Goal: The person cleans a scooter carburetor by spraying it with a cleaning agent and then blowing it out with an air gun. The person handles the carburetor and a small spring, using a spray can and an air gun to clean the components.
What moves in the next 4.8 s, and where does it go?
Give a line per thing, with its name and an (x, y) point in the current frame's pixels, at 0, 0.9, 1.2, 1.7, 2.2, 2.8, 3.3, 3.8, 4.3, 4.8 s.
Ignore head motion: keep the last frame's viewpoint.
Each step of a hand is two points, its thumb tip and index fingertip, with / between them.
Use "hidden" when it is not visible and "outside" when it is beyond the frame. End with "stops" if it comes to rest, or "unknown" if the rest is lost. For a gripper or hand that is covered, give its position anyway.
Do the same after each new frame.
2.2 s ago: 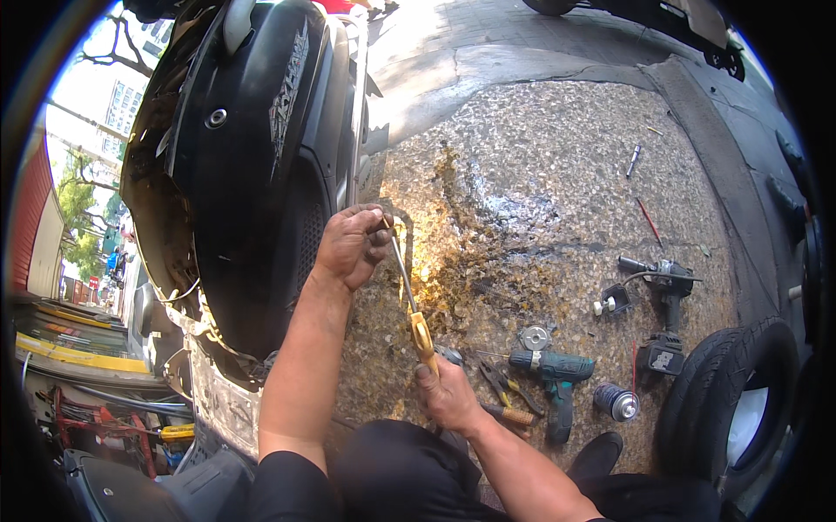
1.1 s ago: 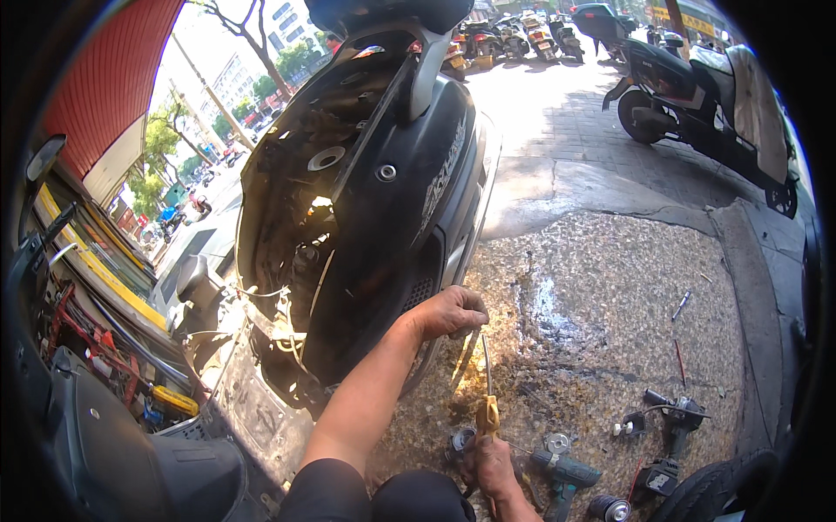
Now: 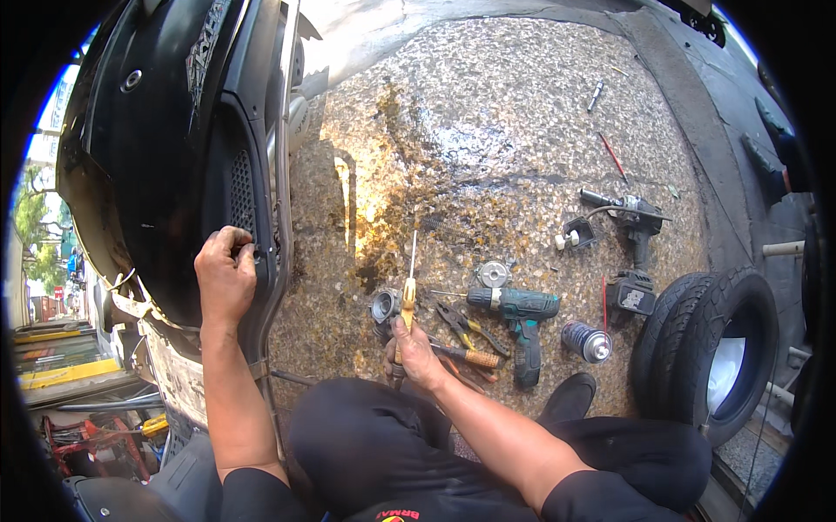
yellow air blow gun: (408, 300) (358, 326) (342, 329) (330, 328) (326, 327) (378, 291) (455, 308) (408, 289) (394, 293) (408, 295)
left hand: (247, 244)/(248, 239) (231, 260)/(231, 249) (235, 259)/(234, 256) (235, 269)/(237, 262) (240, 256)/(242, 251) (228, 249)/(231, 238) (438, 237)/(446, 223) (387, 210)/(386, 207) (373, 197)/(378, 198) (346, 196)/(345, 205)
right hand: (397, 316)/(391, 330) (354, 359)/(354, 349) (339, 363)/(343, 352) (337, 356)/(355, 361) (332, 354)/(353, 359) (370, 317)/(365, 332) (449, 319)/(425, 330) (407, 304)/(390, 330) (389, 312)/(388, 340) (400, 315)/(389, 326)

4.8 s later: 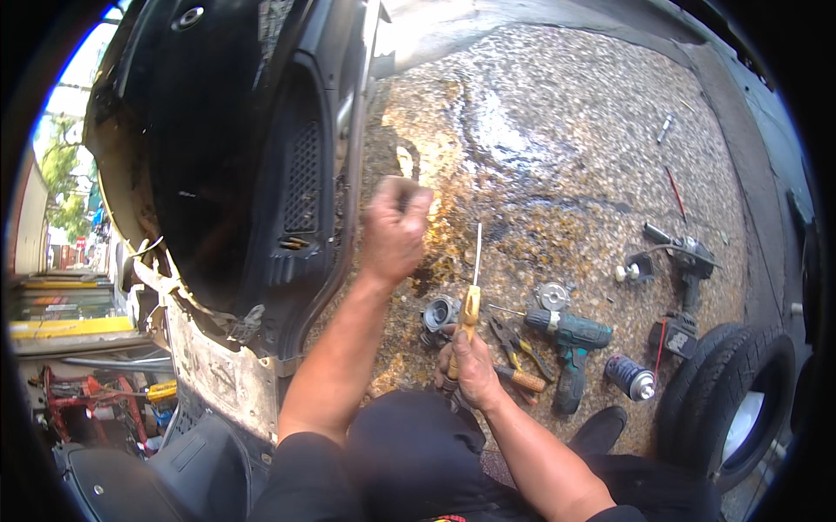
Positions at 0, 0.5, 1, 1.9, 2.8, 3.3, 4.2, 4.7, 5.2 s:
yellow air blow gun: (470, 308) (472, 312) (471, 315) (484, 324) (503, 330) (491, 330) (452, 298) (464, 275) (452, 272)
round metal carburetor cap: (553, 296) (553, 296) (553, 296) (553, 296) (558, 296) (553, 279) (463, 187) (441, 191) (443, 190)
small coil spring: hidden (305, 200) (318, 218) hidden hidden hidden (566, 296) stops
left hand: (424, 192)/(421, 202) (292, 204)/(289, 184) (282, 220)/(283, 185) (446, 215)/(421, 230) (548, 303)/(554, 282) (546, 279)/(548, 269) (447, 168)/(451, 166) (421, 175)/(431, 175) (429, 177)/(433, 173)
right hand: (463, 329)/(442, 337) (450, 327)/(448, 334) (446, 336)/(454, 340) (458, 339)/(463, 339) (471, 348)/(480, 347) (465, 352)/(471, 347) (442, 318)/(434, 330) (454, 292)/(445, 323) (442, 291)/(437, 323)

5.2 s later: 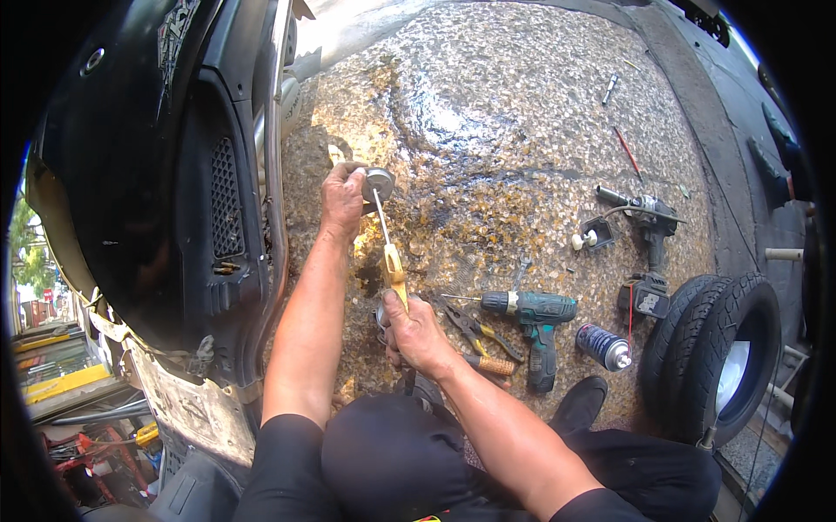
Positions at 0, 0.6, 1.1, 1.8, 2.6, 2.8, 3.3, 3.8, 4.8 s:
yellow air blow gun: (395, 269) (405, 282) (376, 288) (386, 293) (431, 298) (425, 297) (409, 320) (415, 337) (398, 375)
round metal carburetor cap: (376, 184) (357, 185) (331, 189) (360, 186) (471, 272) stops
white carburetor float: (584, 240) (584, 240) (584, 240) (584, 240) (584, 240) (584, 240) (584, 240) (583, 235) (527, 200)
left hand: (361, 172)/(365, 167) (343, 170)/(357, 165) (318, 171)/(337, 163) (336, 171)/(351, 171) (462, 259)/(461, 247) (440, 243)/(439, 234) (574, 239)/(567, 222) (573, 239)/(567, 232) (495, 211)/(498, 205)
right hand: (386, 290)/(389, 324) (402, 303)/(386, 330) (372, 316)/(377, 344) (376, 318)/(380, 335) (409, 323)/(425, 322) (405, 328)/(425, 323) (396, 331)/(415, 326) (401, 337)/(425, 332) (623, 370)/(651, 305)

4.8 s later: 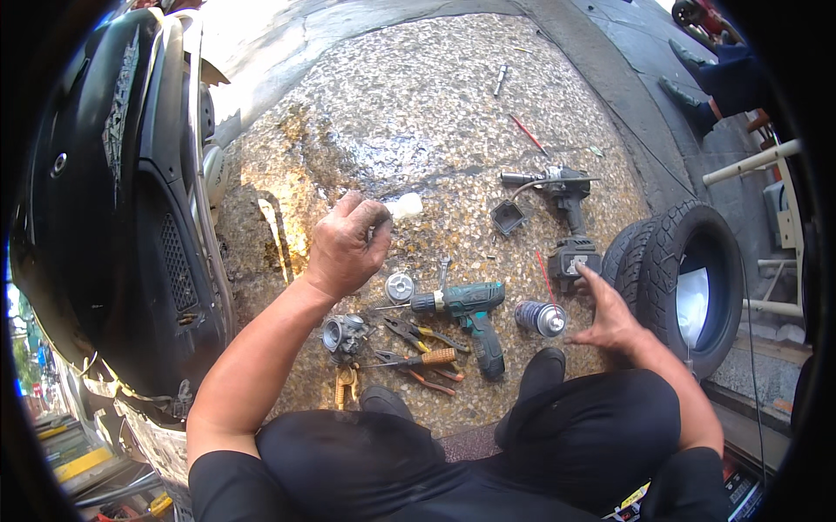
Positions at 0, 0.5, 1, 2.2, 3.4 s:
white carburetor float: (404, 206) (374, 191) (361, 173) (356, 178) (362, 198)
spray can with red straw: (539, 318) (537, 267) (497, 268) (464, 278) (516, 243)
left hand: (384, 223)/(383, 218) (357, 212)/(363, 200) (343, 196)/(351, 186) (340, 185)/(339, 186) (349, 200)/(348, 201)
right hand: (566, 334)/(576, 265) (532, 290)/(532, 197) (488, 285)/(455, 196) (456, 300)/(416, 231) (514, 252)/(518, 172)

